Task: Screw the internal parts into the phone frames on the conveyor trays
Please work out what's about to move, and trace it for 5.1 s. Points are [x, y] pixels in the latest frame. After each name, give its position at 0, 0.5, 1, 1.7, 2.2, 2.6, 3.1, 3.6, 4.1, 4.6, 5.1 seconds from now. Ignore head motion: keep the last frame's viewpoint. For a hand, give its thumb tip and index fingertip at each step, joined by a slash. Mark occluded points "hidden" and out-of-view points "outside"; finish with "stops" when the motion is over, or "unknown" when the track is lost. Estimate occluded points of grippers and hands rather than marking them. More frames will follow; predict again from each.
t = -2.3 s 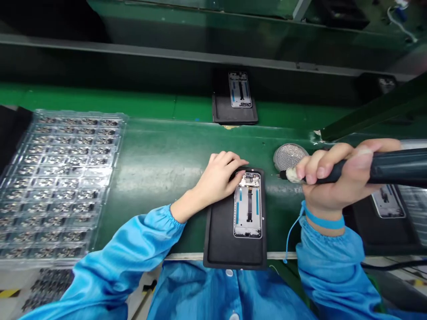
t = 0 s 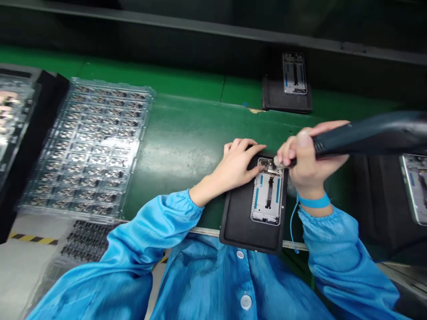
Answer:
black electric screwdriver: [354, 140] [367, 153] [379, 166] outside [425, 157] [426, 155] outside outside outside outside [426, 116]
black tray with phone frame: [255, 203] [255, 203] [255, 203] [255, 203] [255, 203] [255, 203] [253, 198] [252, 165] stops
small circuit board: hidden hidden [101, 153] [98, 144] [279, 218] [275, 217] [271, 217] [269, 178] stops
left hand: [261, 167]/[264, 150] [112, 161]/[118, 162] [103, 153]/[96, 155] [97, 147]/[89, 150] [270, 213]/[271, 216] [268, 216]/[269, 216] [258, 213]/[265, 199] [257, 178]/[260, 167] [258, 179]/[257, 175] stops

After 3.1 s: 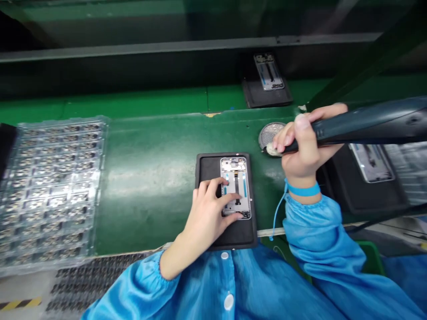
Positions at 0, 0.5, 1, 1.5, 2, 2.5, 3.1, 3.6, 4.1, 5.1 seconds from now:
black electric screwdriver: [350, 127] [346, 122] [346, 123] [355, 110] [334, 95] [330, 97] [271, 157] [264, 163] [264, 170] hidden
black tray with phone frame: [225, 201] [218, 169] stops
small circuit board: [244, 215] [236, 178] stops
left hand: [238, 213]/[241, 198] [230, 179]/[231, 168] [231, 180]/[230, 177] [229, 178]/[229, 177] [230, 179]/[230, 177] [230, 179]/[231, 177] [232, 178]/[233, 179] [232, 178]/[234, 179] [236, 185]/[237, 183] [237, 188]/[235, 186]
right hand: [295, 114]/[308, 125] [314, 108]/[325, 117] [320, 108]/[330, 120] [321, 95]/[325, 110] [300, 87]/[306, 100] [295, 90]/[302, 104] [243, 165]/[251, 159] [231, 167]/[243, 162] [249, 176]/[241, 190] unknown

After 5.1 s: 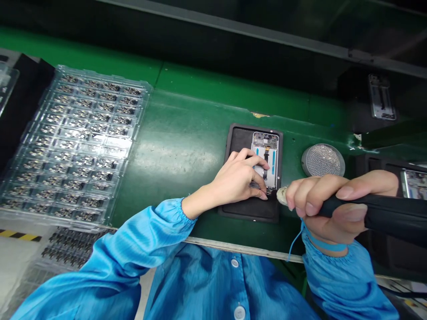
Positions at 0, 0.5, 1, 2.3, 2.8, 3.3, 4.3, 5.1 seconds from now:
black tray with phone frame: [404, 178] [404, 178] [404, 178] [404, 178] outside [304, 207] [263, 204] [259, 208]
black tray with phone frame: hidden hidden hidden [396, 202] [398, 197] [257, 188] [227, 201] [221, 215]
left hand: [265, 198]/[262, 195] [264, 198]/[269, 185] [259, 186]/[267, 179] [317, 139]/[323, 123] [400, 229]/[387, 205] [265, 188]/[255, 164] [256, 167]/[260, 151] [261, 168]/[264, 154]

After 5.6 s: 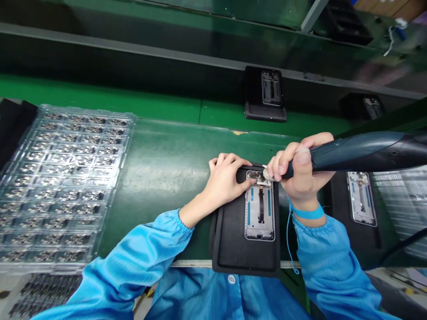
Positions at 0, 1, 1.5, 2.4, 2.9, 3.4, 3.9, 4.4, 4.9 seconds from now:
black electric screwdriver: [347, 155] hidden hidden [396, 177] [409, 175] [402, 159] [396, 158] [403, 162] [369, 194]
black tray with phone frame: [248, 220] [248, 220] [248, 220] [248, 220] [248, 220] [250, 184] stops
black tray with phone frame: [213, 229] [213, 229] [213, 229] [213, 229] [213, 229] [224, 158] stops
small circuit board: hidden hidden [74, 179] [265, 231] [264, 232] [262, 196] stops
left hand: [252, 182]/[250, 168] [241, 185]/[242, 171] [74, 176]/[67, 174] [262, 230]/[265, 233] [257, 229]/[260, 220] [256, 195]/[257, 184] [257, 196]/[257, 185] [257, 196]/[260, 187] [260, 196]/[262, 188]

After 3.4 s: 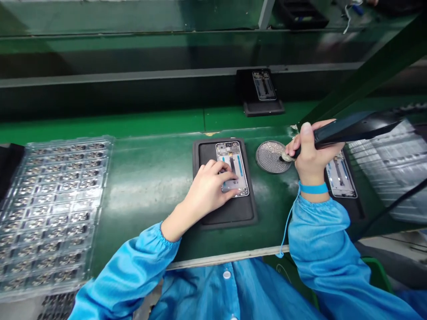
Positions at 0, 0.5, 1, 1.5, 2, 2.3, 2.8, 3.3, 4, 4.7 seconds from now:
black electric screwdriver: [344, 132] [340, 131] [339, 134] [285, 171] [281, 182] [288, 176] [349, 133] [344, 131] [341, 134] [284, 157]
black tray with phone frame: [225, 181] [225, 181] [225, 181] [225, 181] [225, 181] [227, 181] [202, 102] [243, 100] stops
black tray with phone frame: [195, 162] [192, 162] [192, 162] [192, 162] [192, 162] [192, 162] [192, 162] [221, 185] [228, 217] [233, 224]
left hand: [237, 191]/[236, 180] [238, 192]/[237, 181] [237, 192]/[239, 183] [239, 191]/[241, 183] [225, 176]/[232, 162] [202, 170]/[200, 158] [178, 92]/[177, 96] [220, 149]/[220, 147] [226, 174]/[227, 170] [228, 189]/[230, 176]
right hand: [305, 122]/[309, 132] [305, 121]/[312, 132] [304, 124]/[315, 133] [248, 178]/[258, 176] [241, 186]/[249, 183] [237, 185]/[248, 180] [312, 123]/[318, 133] [309, 123]/[313, 134] [304, 127]/[311, 135] [237, 164]/[250, 164]

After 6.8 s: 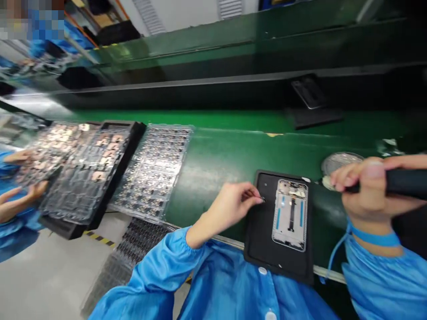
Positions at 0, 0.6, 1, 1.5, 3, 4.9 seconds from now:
black tray with phone frame: [280, 227] [280, 227] [280, 227] [277, 181] stops
small circuit board: [261, 199] [296, 240] [296, 241] [294, 195] [296, 193] hidden
left hand: [258, 199]/[256, 201] [292, 237]/[291, 240] [292, 236]/[292, 226] [285, 194]/[287, 184] [287, 191]/[292, 178] [348, 159]/[347, 146]

